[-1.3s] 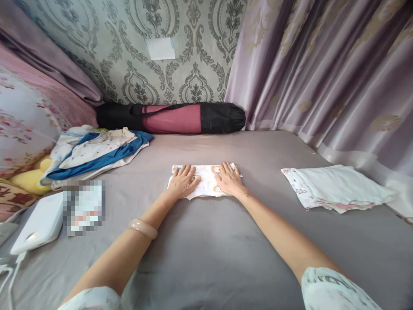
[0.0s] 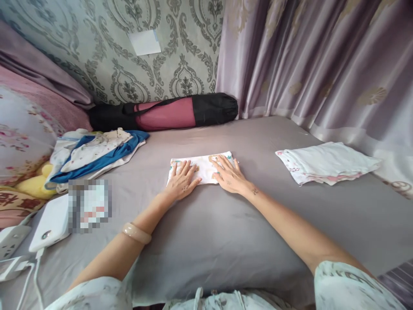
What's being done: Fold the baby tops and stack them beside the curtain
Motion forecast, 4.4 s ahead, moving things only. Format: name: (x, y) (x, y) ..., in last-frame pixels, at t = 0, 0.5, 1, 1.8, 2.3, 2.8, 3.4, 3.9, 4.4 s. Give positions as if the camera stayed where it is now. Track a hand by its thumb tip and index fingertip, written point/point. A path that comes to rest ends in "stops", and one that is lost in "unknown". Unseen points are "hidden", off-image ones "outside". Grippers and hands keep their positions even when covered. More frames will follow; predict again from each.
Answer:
white baby top with lion print: (203, 170) (203, 170) (204, 171) (202, 172) (200, 172) (250, 156) (335, 153) (322, 162) (321, 161)
left hand: (199, 179)/(196, 166) (188, 171)/(187, 165) unknown
right hand: (214, 173)/(211, 161) (222, 166)/(218, 161) (232, 162)/(235, 168) (229, 165)/(232, 168) (231, 166)/(232, 166) (283, 150)/(285, 153) (375, 138)/(378, 138) (365, 153)/(364, 151) (363, 158)/(360, 157)

